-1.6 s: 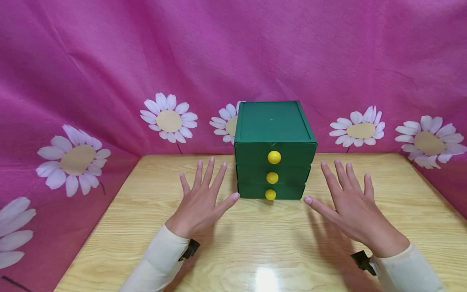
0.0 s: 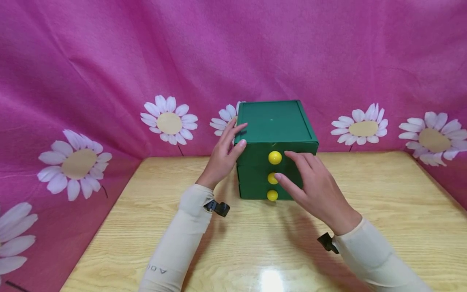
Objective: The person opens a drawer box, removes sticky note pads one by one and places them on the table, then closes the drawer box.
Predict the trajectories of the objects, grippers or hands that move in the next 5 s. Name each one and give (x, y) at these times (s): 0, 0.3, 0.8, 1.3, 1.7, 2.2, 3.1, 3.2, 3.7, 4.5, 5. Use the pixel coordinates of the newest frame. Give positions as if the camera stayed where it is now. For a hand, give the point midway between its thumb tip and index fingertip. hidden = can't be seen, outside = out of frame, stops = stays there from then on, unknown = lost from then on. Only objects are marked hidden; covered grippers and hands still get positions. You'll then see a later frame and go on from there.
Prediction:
green plastic drawer with yellow knob: (276, 153) (276, 153) (276, 153) (276, 153) (275, 154) (277, 154) (278, 157) (277, 157) (277, 160) (278, 164) (279, 167)
right hand: (282, 165) (277, 162) (273, 160) (272, 161) (272, 160) (273, 160) (274, 163) (274, 164) (275, 167) (275, 173) (275, 177)

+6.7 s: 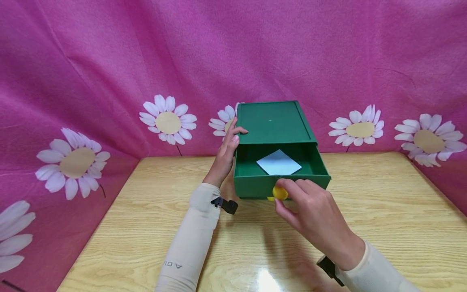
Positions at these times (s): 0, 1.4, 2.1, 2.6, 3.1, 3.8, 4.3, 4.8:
green plastic drawer with yellow knob: (280, 178) (282, 187) (282, 192) stops
right hand: (276, 195) (279, 205) (278, 210) (279, 213) (279, 213) (285, 203) (290, 187) (290, 172)

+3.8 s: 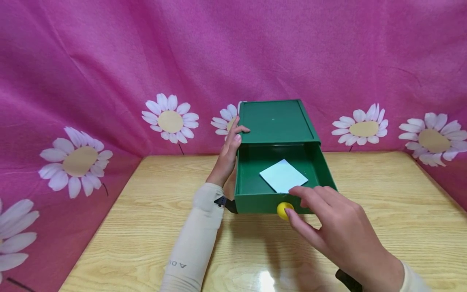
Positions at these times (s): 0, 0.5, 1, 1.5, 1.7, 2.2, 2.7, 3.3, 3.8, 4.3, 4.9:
light blue sticky note pad: (284, 177) (284, 177) (284, 177) (284, 177) (284, 177) (283, 178) (280, 176) (278, 174) (277, 173) (276, 170) (280, 165)
right hand: (288, 203) (294, 186) (293, 171) (286, 176) (283, 178) (280, 182) (280, 180) (282, 181) (282, 179) (282, 175) (291, 171)

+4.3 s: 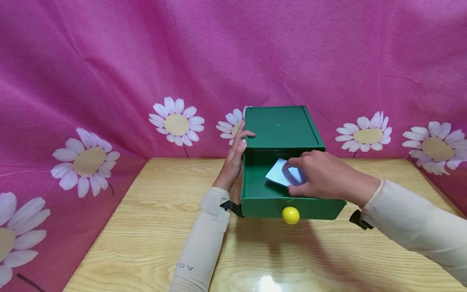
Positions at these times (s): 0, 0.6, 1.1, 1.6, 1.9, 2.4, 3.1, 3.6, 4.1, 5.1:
light blue sticky note pad: (287, 174) (292, 169) (304, 169) (322, 170) (333, 169) (350, 169) (368, 173) (374, 179) (375, 181) (376, 190)
right hand: (287, 180) (296, 175) (306, 177) (322, 178) (335, 181) (350, 176) (364, 178) (367, 181) (368, 185) (369, 192)

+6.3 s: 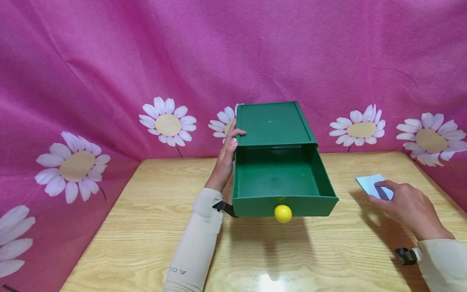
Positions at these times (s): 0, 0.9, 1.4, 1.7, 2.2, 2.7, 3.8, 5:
light blue sticky note pad: (376, 188) (375, 195) (374, 199) (374, 199) stops
right hand: (370, 189) (370, 197) (369, 201) (368, 203) (367, 204) (368, 204) (357, 191) (345, 195)

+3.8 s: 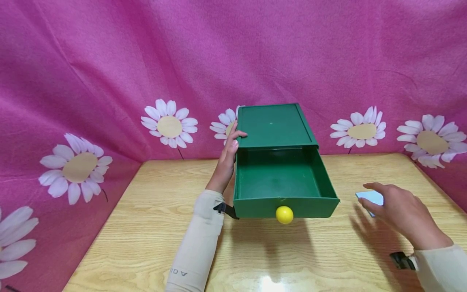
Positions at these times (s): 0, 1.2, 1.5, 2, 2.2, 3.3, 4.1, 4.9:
green plastic drawer with yellow knob: (284, 198) (284, 198) (284, 198) (284, 198) (284, 198) (284, 198) (284, 198) (284, 188)
right hand: (358, 193) (346, 196) (349, 199) (336, 214) (328, 217) (284, 217) (282, 218) (281, 206)

